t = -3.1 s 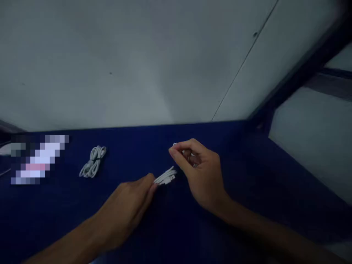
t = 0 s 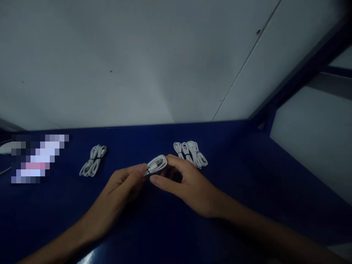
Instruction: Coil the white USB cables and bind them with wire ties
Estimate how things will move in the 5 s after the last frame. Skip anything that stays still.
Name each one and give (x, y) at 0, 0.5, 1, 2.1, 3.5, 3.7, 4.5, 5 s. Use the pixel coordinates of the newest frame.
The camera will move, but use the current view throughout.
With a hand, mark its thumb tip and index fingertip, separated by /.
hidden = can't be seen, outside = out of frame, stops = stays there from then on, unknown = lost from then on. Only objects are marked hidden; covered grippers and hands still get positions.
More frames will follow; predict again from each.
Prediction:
coiled white USB cable: (153, 168) (154, 169) (154, 169) (151, 171) (150, 179) (150, 182) (147, 183) (148, 184)
black wire tie: (149, 172) (150, 174) (151, 174) (153, 169) (155, 168) (154, 172) (150, 181) (149, 178)
left hand: (146, 166)/(144, 185) (150, 170)/(150, 193) (151, 171)/(155, 196) (150, 168)/(157, 176) (152, 178)/(161, 165) (152, 179)/(160, 167) (155, 169)/(152, 151) (149, 168)/(157, 168)
right hand: (150, 178)/(152, 176) (147, 183)/(148, 185) (149, 182)/(153, 185) (158, 170)/(160, 183) (155, 169)/(163, 180) (153, 170)/(161, 181) (153, 180)/(159, 195) (151, 177)/(156, 188)

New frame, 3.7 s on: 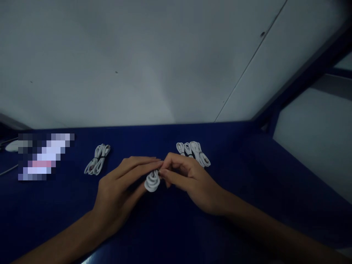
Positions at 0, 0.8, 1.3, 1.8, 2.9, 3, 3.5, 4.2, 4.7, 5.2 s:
coiled white USB cable: (153, 180) (150, 182) (151, 183) (154, 168) (158, 174) (156, 175) (158, 174) (155, 175) (160, 167) (157, 168)
black wire tie: (158, 171) (153, 180) (152, 177) (159, 171) (160, 166) (160, 168) (159, 168) (158, 174) (161, 165) (162, 171)
left hand: (155, 179)/(163, 166) (158, 168)/(155, 151) (152, 167)/(160, 168) (158, 176)/(163, 167) (155, 175)/(161, 163) (155, 174)/(160, 166) (152, 176)/(162, 168) (158, 169)/(154, 154) (154, 168)/(159, 153) (159, 175)/(160, 167)
right hand: (157, 170)/(164, 180) (156, 179)/(162, 194) (154, 176)/(159, 187) (159, 170)/(164, 178) (160, 167)/(163, 176) (159, 168)/(162, 177) (157, 168)/(161, 174) (161, 172)/(164, 185) (164, 162)/(168, 169) (160, 167)/(167, 173)

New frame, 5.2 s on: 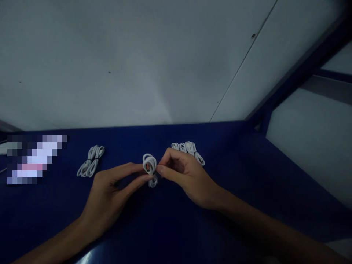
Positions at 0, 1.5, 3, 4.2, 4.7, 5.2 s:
coiled white USB cable: (151, 169) (147, 170) (148, 172) (149, 169) (152, 170) (151, 177)
black wire tie: (155, 172) (153, 171) (149, 177) (150, 172) (148, 177) (147, 181)
left hand: (153, 176)/(154, 168) (152, 177)/(154, 169) (149, 169)/(156, 175) (149, 168)/(156, 167) (148, 170)/(158, 182) (147, 170)/(154, 168)
right hand: (154, 168)/(161, 174) (156, 170)/(161, 178) (148, 179)/(158, 175) (156, 171)/(151, 176) (151, 181)/(153, 180) (149, 189)/(150, 184)

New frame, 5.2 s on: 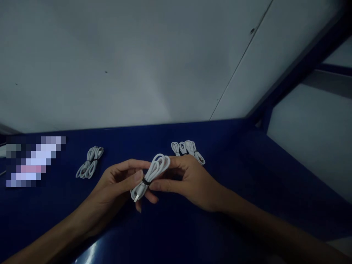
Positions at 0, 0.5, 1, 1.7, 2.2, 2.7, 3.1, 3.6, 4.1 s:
coiled white USB cable: (150, 177) (154, 170) (155, 174) (153, 186) (154, 184) (154, 184) (159, 175) (156, 180) (150, 177)
left hand: (146, 171)/(153, 168) (148, 170)/(149, 177) (149, 172)/(149, 181) (149, 175)/(150, 197) (148, 170)/(152, 207) (148, 174)/(149, 225) (151, 174)/(156, 184) (152, 176)/(151, 189) (150, 169)/(147, 187)
right hand: (148, 191)/(148, 185) (150, 178)/(152, 178) (152, 180)/(151, 183) (148, 188)/(149, 176) (147, 192)/(146, 180) (142, 195)/(164, 192) (148, 183)/(170, 186) (143, 191)/(171, 183) (152, 170)/(151, 165)

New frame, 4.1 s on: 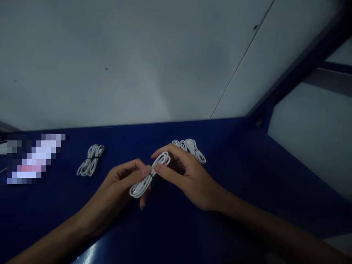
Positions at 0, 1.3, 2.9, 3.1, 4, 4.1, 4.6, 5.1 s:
coiled white USB cable: (151, 175) (152, 186) (183, 151) (184, 152) (185, 149) stops
coiled white USB cable: (95, 161) (95, 161) hidden (90, 150) (129, 160) (134, 162) (149, 177) (148, 170)
black wire tie: (151, 175) (152, 184) hidden hidden hidden hidden (185, 147) (185, 147)
left hand: (151, 166)/(148, 185) (152, 168)/(157, 156) (108, 151)/(111, 156) (106, 154)/(108, 156) (127, 164)/(131, 152) (132, 165)/(137, 155) (156, 175)/(160, 163) (154, 174)/(151, 170)
right hand: (153, 167)/(152, 162) (148, 192)/(148, 191) (185, 147)/(192, 157) (182, 142)/(189, 151) (168, 158)/(176, 170) (165, 162)/(171, 173) (148, 188)/(145, 157) (147, 185)/(156, 176)

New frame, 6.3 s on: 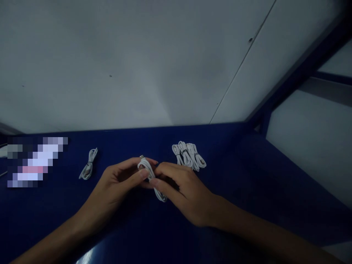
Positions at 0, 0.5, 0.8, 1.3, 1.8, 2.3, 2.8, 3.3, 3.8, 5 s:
coiled white USB cable: (152, 179) (152, 178) (154, 177) (149, 168) (152, 172) (148, 179) (145, 173) (146, 173) (145, 170) (143, 169)
left hand: (150, 168)/(156, 161) (147, 165)/(155, 160) (144, 165)/(155, 156) (159, 179)/(158, 170) (151, 171)/(159, 164) (154, 173)/(155, 161) (150, 168)/(153, 156) (151, 168)/(158, 164) (149, 164)/(153, 160) (149, 165)/(151, 159)
right hand: (150, 180)/(159, 194) (153, 172)/(160, 192) (155, 169)/(161, 189) (159, 172)/(159, 182) (161, 167)/(163, 183) (158, 170)/(159, 184) (162, 163)/(159, 179) (161, 162)/(160, 178) (160, 162)/(157, 166) (163, 167)/(157, 172)

